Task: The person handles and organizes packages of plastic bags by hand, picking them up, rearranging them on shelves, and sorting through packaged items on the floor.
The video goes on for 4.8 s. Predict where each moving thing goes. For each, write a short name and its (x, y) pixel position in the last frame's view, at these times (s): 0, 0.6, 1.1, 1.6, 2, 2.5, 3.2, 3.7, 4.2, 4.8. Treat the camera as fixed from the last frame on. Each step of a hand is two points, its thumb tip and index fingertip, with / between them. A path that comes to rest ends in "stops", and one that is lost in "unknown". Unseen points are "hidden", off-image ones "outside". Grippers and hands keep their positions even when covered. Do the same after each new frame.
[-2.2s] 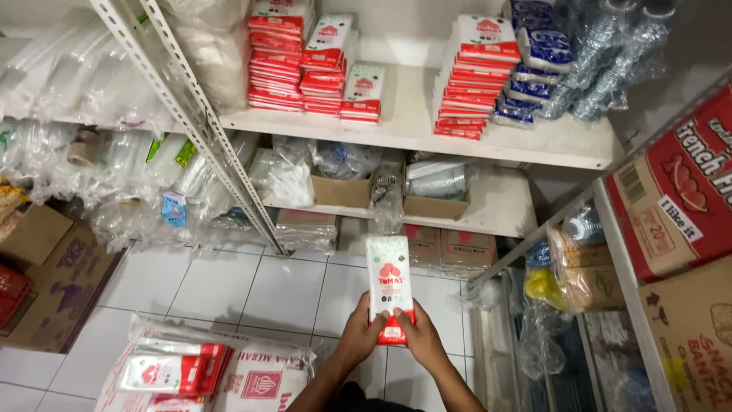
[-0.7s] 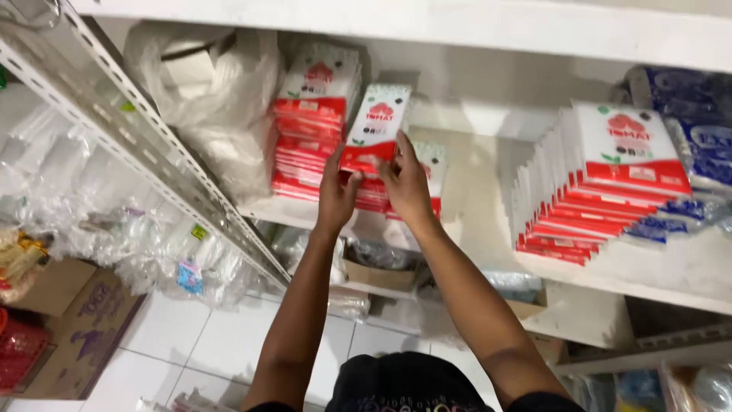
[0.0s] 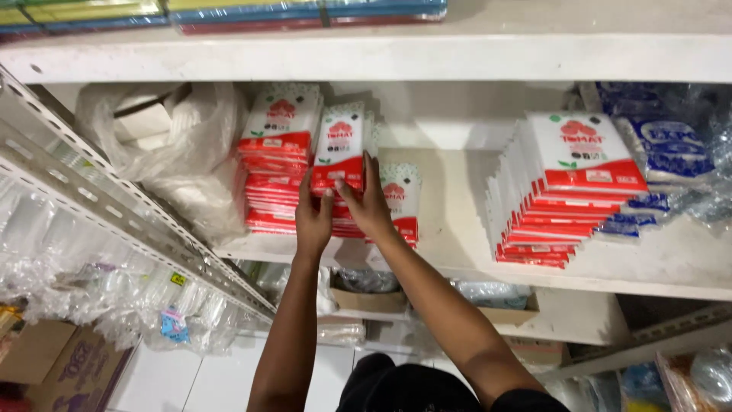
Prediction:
left hand: (329, 190)/(311, 168) (328, 195)/(301, 173) (332, 276)/(322, 262) (357, 353)/(359, 345) outside outside outside outside outside outside
right hand: (337, 181)/(366, 150) (334, 190)/(360, 159) (382, 266)/(389, 238) (385, 354)/(387, 333) (386, 404)/(383, 382) outside outside outside outside outside

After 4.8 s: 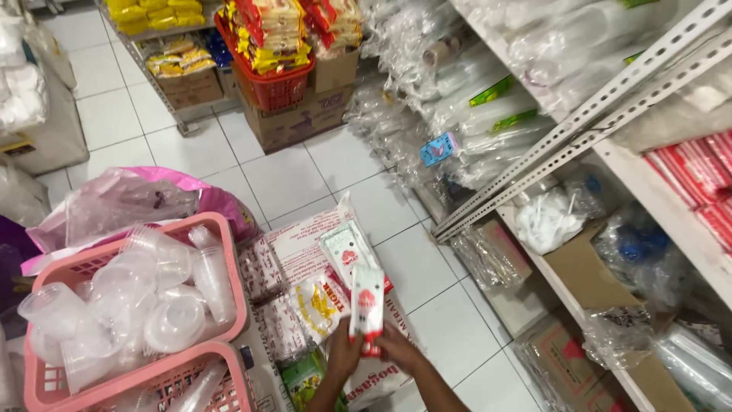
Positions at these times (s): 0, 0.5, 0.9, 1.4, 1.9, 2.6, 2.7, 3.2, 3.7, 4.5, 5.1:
red and white Tomat plastic bag pack: (366, 307) (406, 350) (462, 402) outside outside outside outside (690, 411) outside outside outside
left hand: (359, 335)/(353, 317) (400, 366)/(401, 345) (447, 336)/(477, 340) outside outside (634, 398)/(649, 396) (645, 399)/(656, 387) outside/(657, 398) (679, 409)/(696, 380) outside outside
right hand: (372, 341)/(368, 325) (410, 378)/(406, 362) outside/(449, 406) outside outside outside outside outside outside/(703, 398) outside outside

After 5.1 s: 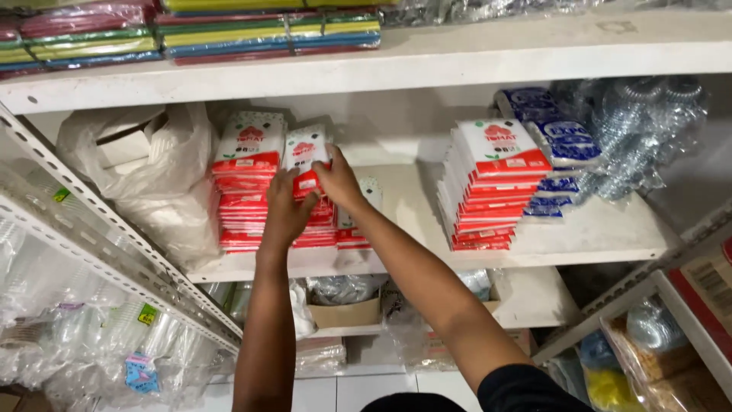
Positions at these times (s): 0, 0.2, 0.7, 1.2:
red and white Tomat plastic bag pack: (305, 158) (296, 159) (289, 160) (295, 153)
left hand: (313, 192)/(296, 168) (305, 200)/(282, 179) (293, 199)/(274, 181) (304, 253)/(286, 239)
right hand: (316, 161)/(328, 140) (306, 164)/(317, 147) (291, 158)/(312, 142) (347, 214)/(357, 190)

